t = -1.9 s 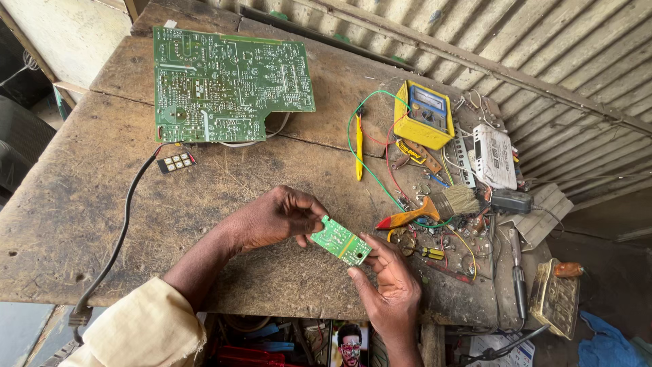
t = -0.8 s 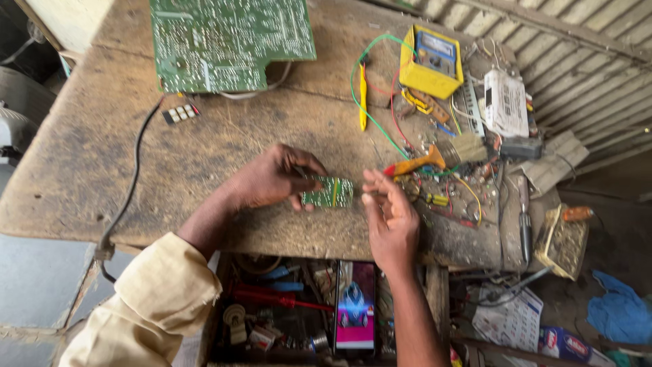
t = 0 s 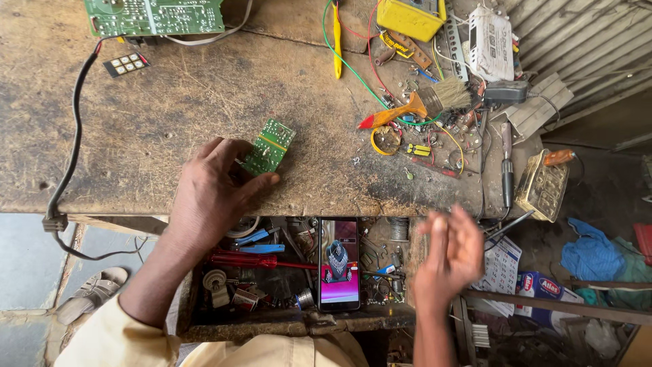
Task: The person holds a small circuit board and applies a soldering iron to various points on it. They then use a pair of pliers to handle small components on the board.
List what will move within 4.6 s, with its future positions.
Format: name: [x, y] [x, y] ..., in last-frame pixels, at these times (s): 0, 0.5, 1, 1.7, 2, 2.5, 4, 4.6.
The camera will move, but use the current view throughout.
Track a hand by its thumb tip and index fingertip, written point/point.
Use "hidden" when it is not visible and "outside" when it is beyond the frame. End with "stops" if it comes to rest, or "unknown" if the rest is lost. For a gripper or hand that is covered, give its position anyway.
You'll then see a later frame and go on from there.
small green circuit board: [269, 147] [274, 148] [274, 151] [277, 154] [275, 155] [277, 158] [237, 221] [248, 238]
left hand: [275, 179]/[252, 151] [283, 189]/[253, 156] [276, 193]/[268, 120] [275, 192]/[263, 120] [270, 192]/[262, 123] [273, 194]/[267, 119] [226, 238]/[225, 220] [237, 252]/[237, 235]
right hand: [440, 223]/[452, 209] [413, 269]/[416, 257] [408, 262]/[413, 255] [432, 205]/[442, 194] [431, 178]/[437, 168] [464, 200]/[465, 190] [447, 233]/[450, 222] [438, 237]/[441, 230]

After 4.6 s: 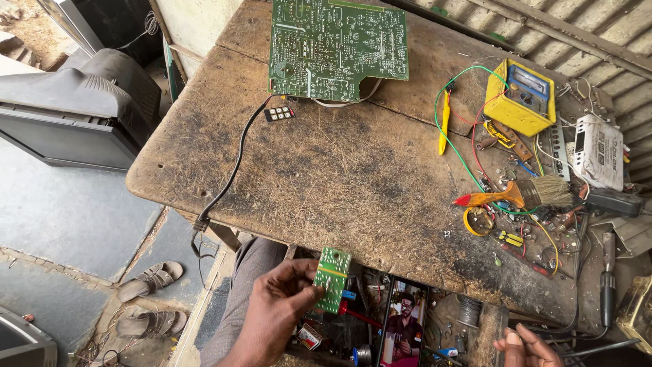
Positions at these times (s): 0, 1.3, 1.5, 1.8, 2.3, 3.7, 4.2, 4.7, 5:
small green circuit board: [331, 279] [376, 230] [374, 226] [375, 220] [385, 218] [399, 194] [395, 195] [388, 184] [384, 190]
soldering iron with black handle: [608, 280] [608, 280] [608, 280] [608, 280] [608, 280] [621, 278] [642, 298] [628, 310] [603, 305]
left hand: [319, 289]/[322, 273] [351, 252]/[367, 236] [362, 258]/[378, 242] [346, 250]/[368, 214] [384, 248]/[394, 223] [385, 199]/[392, 196] [383, 197]/[389, 193] [377, 182]/[383, 176] [373, 187]/[380, 179]
right hand: [513, 332]/[517, 325] [413, 231]/[411, 212] [395, 240]/[393, 226] [397, 240]/[398, 223] [389, 247]/[406, 222] [612, 319]/[631, 320] [645, 328]/outside [622, 343]/[632, 343] [597, 325]/[604, 320]

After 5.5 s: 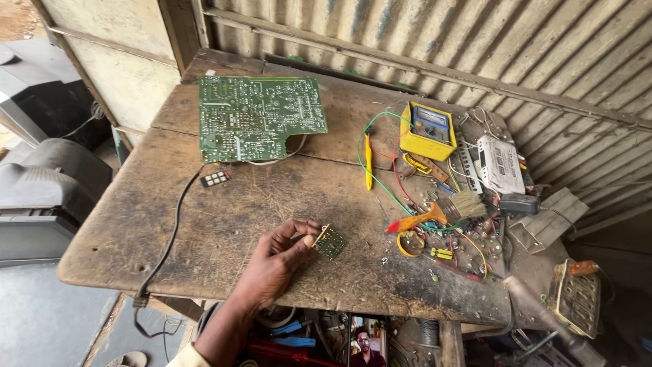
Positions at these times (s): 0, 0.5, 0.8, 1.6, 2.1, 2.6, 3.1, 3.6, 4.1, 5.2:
small green circuit board: [330, 243] [328, 240] [327, 240] [323, 238] [324, 235] [325, 238] [326, 236] [327, 235] [321, 235] [317, 239]
soldering iron with black handle: [558, 328] outside outside [537, 270] [525, 270] [525, 270] [525, 270] [525, 270] [525, 270] [522, 276]
wooden drawer of tools: [334, 343] [334, 343] [334, 343] [334, 343] [334, 343] [330, 365] [333, 352] [334, 338] stops
right hand: [581, 335]/[562, 331] outside outside/[580, 356] [541, 284]/[554, 284] [478, 339]/[496, 329] outside [395, 363]/[402, 349] [394, 341]/[396, 329] [387, 351]/[392, 340] [523, 308]/[539, 305]

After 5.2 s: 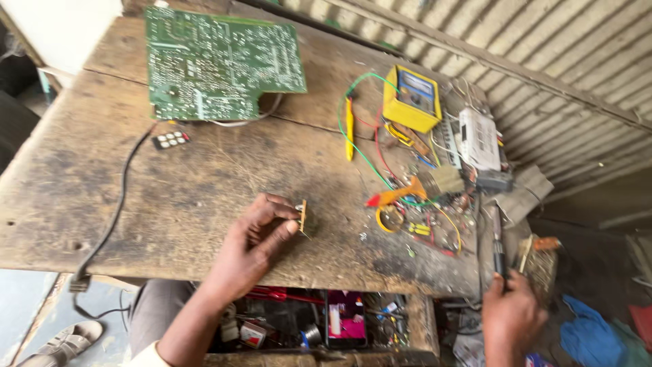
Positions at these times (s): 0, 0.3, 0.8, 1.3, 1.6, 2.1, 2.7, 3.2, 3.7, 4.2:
small green circuit board: [305, 217] [303, 220] [305, 216] [307, 209] [307, 210] [317, 205] [324, 217] stops
soldering iron with black handle: [498, 248] [501, 246] [506, 253] [531, 262] [533, 281] [442, 282] [430, 321] [420, 322] [371, 274] [370, 275]
left hand: [296, 228]/[298, 221] [295, 232]/[300, 227] [283, 219]/[291, 218] [292, 219]/[292, 216] [295, 223]/[294, 218] [295, 225]/[299, 216] [297, 228]/[304, 218] [301, 230]/[309, 220] stops
right hand: [498, 278]/[512, 275] [500, 272]/[515, 269] [505, 272]/[511, 274] [506, 275]/[503, 278] [504, 283]/[500, 284] [476, 301]/[464, 287] [472, 310]/[465, 293] [445, 313]/[445, 295] [403, 298]/[405, 281] [402, 297]/[404, 281]

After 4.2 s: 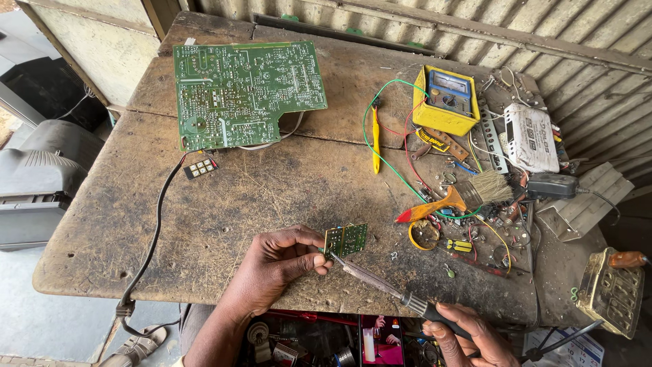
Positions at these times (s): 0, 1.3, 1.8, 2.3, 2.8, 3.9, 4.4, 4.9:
left hand: [321, 259]/[329, 248] [325, 261]/[331, 252] [324, 261]/[331, 250] [324, 262]/[332, 249] [324, 262]/[332, 250] [328, 274]/[334, 260] stops
right hand: [441, 324]/[443, 306] [431, 339]/[435, 319] [427, 340]/[432, 322] [432, 336]/[438, 316] [441, 322]/[439, 306] [446, 311]/[438, 296] [446, 301]/[439, 284] [445, 297]/[437, 281]

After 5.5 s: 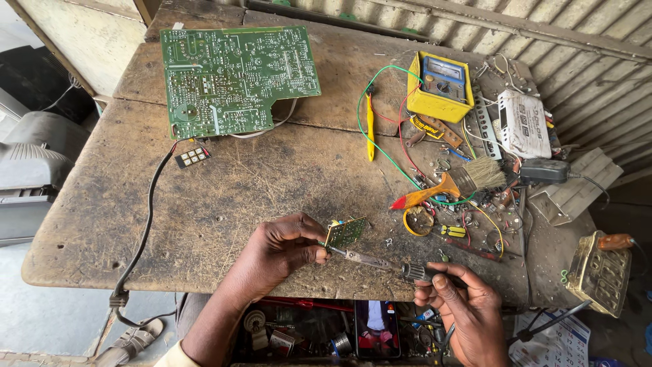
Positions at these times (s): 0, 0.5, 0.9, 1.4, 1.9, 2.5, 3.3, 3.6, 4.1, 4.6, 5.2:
soldering iron with black handle: [404, 270] [403, 270] [403, 270] [402, 270] [402, 269] [401, 269] [402, 271] [404, 274] [413, 284] [417, 288] [418, 286]
left hand: [324, 257]/[329, 245] [324, 257]/[328, 245] [323, 255]/[328, 246] [323, 254]/[328, 244] [323, 250]/[326, 244] [324, 249]/[327, 243] [322, 246]/[327, 241] stops
right hand: [440, 280]/[431, 266] [440, 279]/[431, 266] [439, 280]/[431, 265] [438, 279]/[431, 264] [437, 280]/[430, 265] [437, 279]/[430, 266] [439, 283]/[431, 269] [444, 288]/[437, 275] [450, 310]/[450, 291] [455, 315]/[457, 296] [456, 316]/[457, 296]

